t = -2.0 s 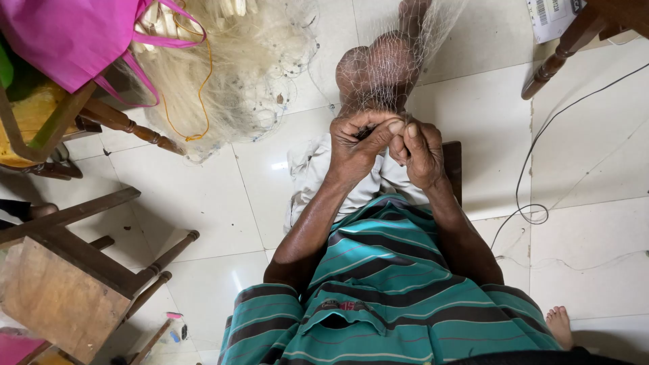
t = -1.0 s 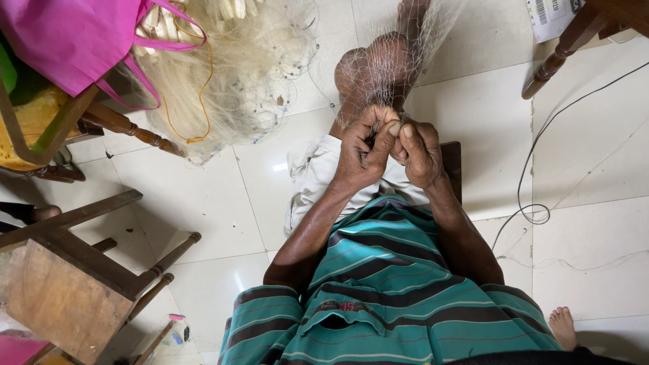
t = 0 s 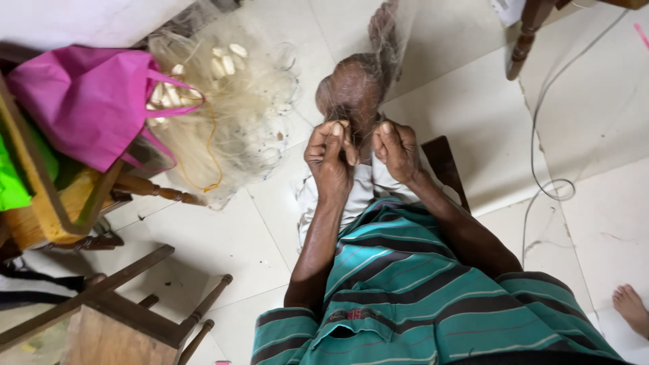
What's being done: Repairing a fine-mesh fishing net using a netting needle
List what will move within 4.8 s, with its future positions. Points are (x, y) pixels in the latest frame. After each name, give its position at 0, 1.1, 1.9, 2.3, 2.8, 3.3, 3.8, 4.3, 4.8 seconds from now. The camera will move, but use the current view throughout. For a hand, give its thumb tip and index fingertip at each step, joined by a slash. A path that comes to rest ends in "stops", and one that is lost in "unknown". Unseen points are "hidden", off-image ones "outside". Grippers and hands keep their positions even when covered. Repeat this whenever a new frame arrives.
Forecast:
fine-mesh fishing net: (367, 81) (355, 91) (333, 106) (334, 104) (336, 100) (346, 93) (352, 84) (363, 80) (347, 88)
small dark-handled knife: hidden (379, 179) (365, 180) (366, 175) (372, 167) (378, 157) (396, 141) (421, 96) (375, 117)
left hand: (338, 130)/(343, 125) (313, 157)/(321, 157) (302, 153)/(310, 148) (297, 155)/(303, 148) (300, 152)/(305, 141) (313, 150)/(315, 144) (329, 171)/(329, 157) (340, 140)/(319, 115) (324, 160)/(316, 151)
right hand: (384, 123)/(380, 154) (358, 142)/(355, 138) (345, 157)/(347, 155) (349, 145)/(350, 145) (364, 133)/(365, 132) (375, 113)/(375, 117) (384, 106)/(387, 109) (399, 81)/(399, 89) (350, 133)/(365, 102)

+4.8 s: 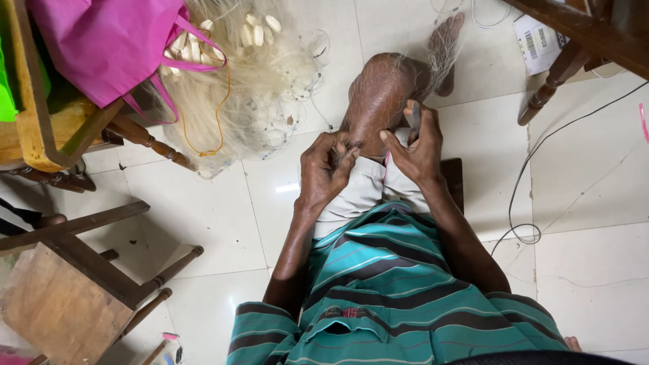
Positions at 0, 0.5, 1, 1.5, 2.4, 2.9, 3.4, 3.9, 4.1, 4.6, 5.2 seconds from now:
fine-mesh fishing net: (398, 86) (393, 85) (390, 100) (380, 95) (388, 93) (400, 85) (423, 74) (416, 77) (399, 78) (411, 64) (431, 70)
small dark-handled knife: (415, 122) (422, 162) (390, 195) (370, 204) (378, 155) (382, 172) (383, 141) (402, 165) (419, 161) (406, 132) (463, 124)
left hand: (355, 151)/(350, 140) (337, 163)/(322, 143) (293, 187)/(296, 188) (253, 169)/(259, 171) (232, 158)/(215, 142) (327, 110)/(321, 98) (332, 73)/(335, 81) (343, 119)/(344, 121) (363, 138)/(362, 142) (403, 145)/(402, 147) (303, 179)/(297, 151)
right hand: (385, 131)/(409, 105) (405, 153)/(403, 155) (386, 189)/(387, 188) (348, 198)/(346, 200) (353, 141)/(356, 141) (354, 162)/(357, 165) (359, 130)/(361, 132) (375, 155)/(375, 155) (399, 149)/(399, 154) (412, 119)/(390, 107) (445, 106)/(443, 108)

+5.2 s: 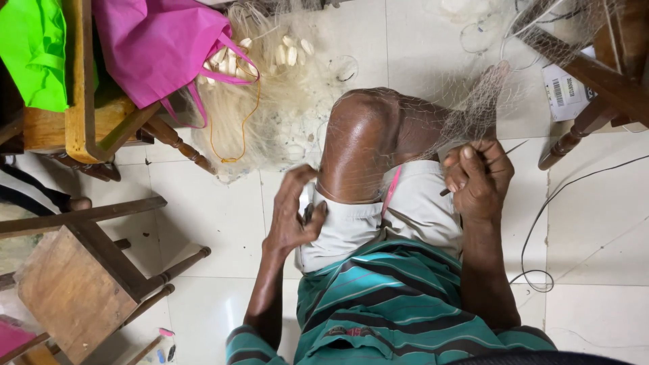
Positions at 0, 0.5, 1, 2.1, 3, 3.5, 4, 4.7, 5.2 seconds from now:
fine-mesh fishing net: (456, 114) (457, 118) (468, 121) (442, 111) (430, 117) (416, 111) (426, 108) (420, 110) (419, 110)
small dark-handled knife: (483, 168) (501, 159) (503, 141) (384, 194) (412, 163) (419, 140) (443, 157) (417, 159) (416, 154)
left hand: (322, 202)/(319, 176) (336, 228)/(343, 228) (355, 238)/(351, 242) (272, 123)/(273, 126) (295, 179)/(295, 172) (273, 154)/(278, 150) (357, 198)/(363, 174) (341, 151)/(346, 146) (322, 153)/(325, 151)
right hand: (466, 149)/(465, 151) (489, 134)/(492, 140) (479, 122)/(480, 120) (361, 183)/(362, 182) (379, 160)/(374, 142) (392, 127)/(384, 122) (412, 137)/(411, 134) (386, 143)/(385, 142) (385, 145)/(381, 137)

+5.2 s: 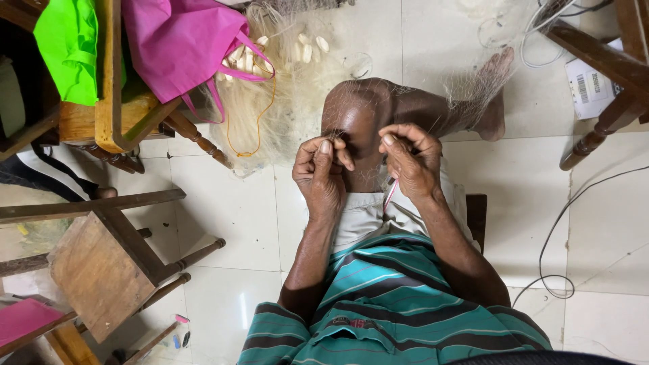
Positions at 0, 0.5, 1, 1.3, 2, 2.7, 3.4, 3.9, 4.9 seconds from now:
fine-mesh fishing net: (421, 103) (411, 103) (407, 104) (410, 103) (416, 102) (408, 101) (402, 102) (411, 105) (434, 104)
small dark-handled knife: (418, 147) (409, 148) (417, 148) (424, 154) (424, 151) (415, 147) (411, 141) (435, 155) (467, 153)
left hand: (326, 145)/(329, 143) (337, 152)/(340, 150) (348, 149)/(352, 145) (352, 143)/(360, 136) (360, 143)/(370, 138) (356, 143)/(367, 141) (365, 146)/(372, 143) (378, 142)/(385, 139) (415, 131)/(420, 124)
right hand: (387, 137)/(384, 130) (374, 143)/(369, 129) (384, 139)/(379, 136) (397, 147)/(395, 144) (395, 139)/(393, 135) (379, 140)/(376, 134) (384, 139)/(374, 130) (408, 140)/(407, 139) (448, 136)/(446, 135)

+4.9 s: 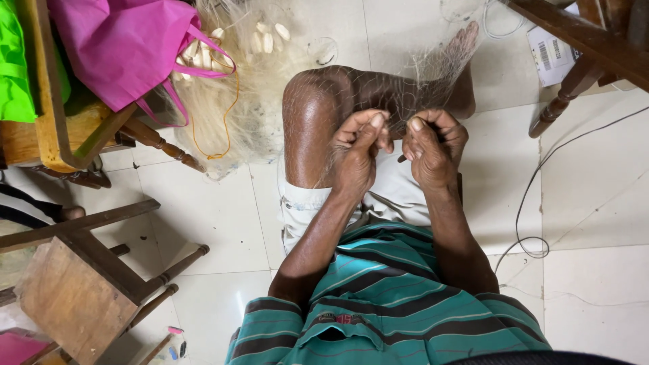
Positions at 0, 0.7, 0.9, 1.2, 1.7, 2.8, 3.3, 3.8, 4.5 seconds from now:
small dark-handled knife: (434, 138) (410, 136) (410, 134) (417, 143) (416, 150) (427, 157) (428, 162) (421, 166) (419, 151)
left hand: (379, 120)/(384, 112) (369, 133)/(374, 131) (370, 133)/(373, 131) (360, 133)/(366, 127) (353, 135)/(361, 129) (368, 137)/(373, 138) (382, 146)/(382, 139) (379, 151)/(380, 146) (373, 147)/(378, 145)
right hand: (413, 121)/(411, 121) (386, 129)/(378, 120) (378, 127)/(375, 120) (389, 130)/(392, 131) (392, 136)/(400, 142) (394, 140)/(403, 135) (401, 144)/(415, 142) (394, 152)/(407, 149) (396, 137)/(394, 137)

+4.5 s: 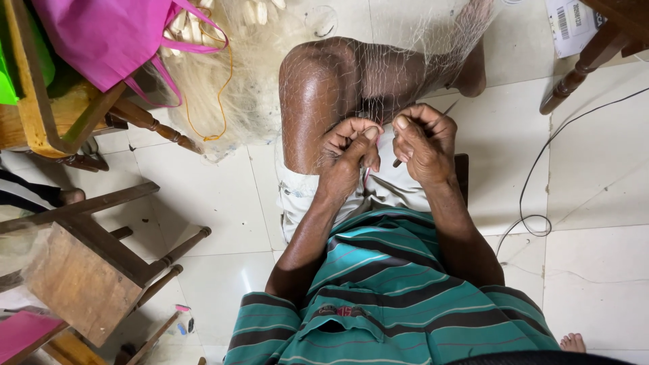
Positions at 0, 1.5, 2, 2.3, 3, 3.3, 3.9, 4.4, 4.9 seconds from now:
fine-mesh fishing net: (390, 73) (387, 76) (387, 74) (386, 75) (385, 73) (385, 74) (386, 75) (380, 80) (363, 91)
small dark-handled knife: (424, 135) (396, 136) (391, 131) (391, 134) (411, 144) (406, 142) (417, 130) (420, 107) (402, 78)
left hand: (374, 132)/(379, 129) (382, 134)/(383, 132) (383, 134)/(386, 134) (390, 136)/(393, 136) (365, 125)/(376, 121) (365, 124)/(378, 119) (354, 128)/(367, 118) (399, 201)/(396, 197) (282, 104)/(285, 120)
right hand: (399, 119)/(396, 120) (394, 142)/(392, 147) (397, 130)/(395, 159) (395, 133)/(397, 165) (394, 141)/(395, 125) (384, 135)/(382, 130) (400, 120)/(398, 120) (397, 90)/(393, 92) (366, 80)/(368, 84)

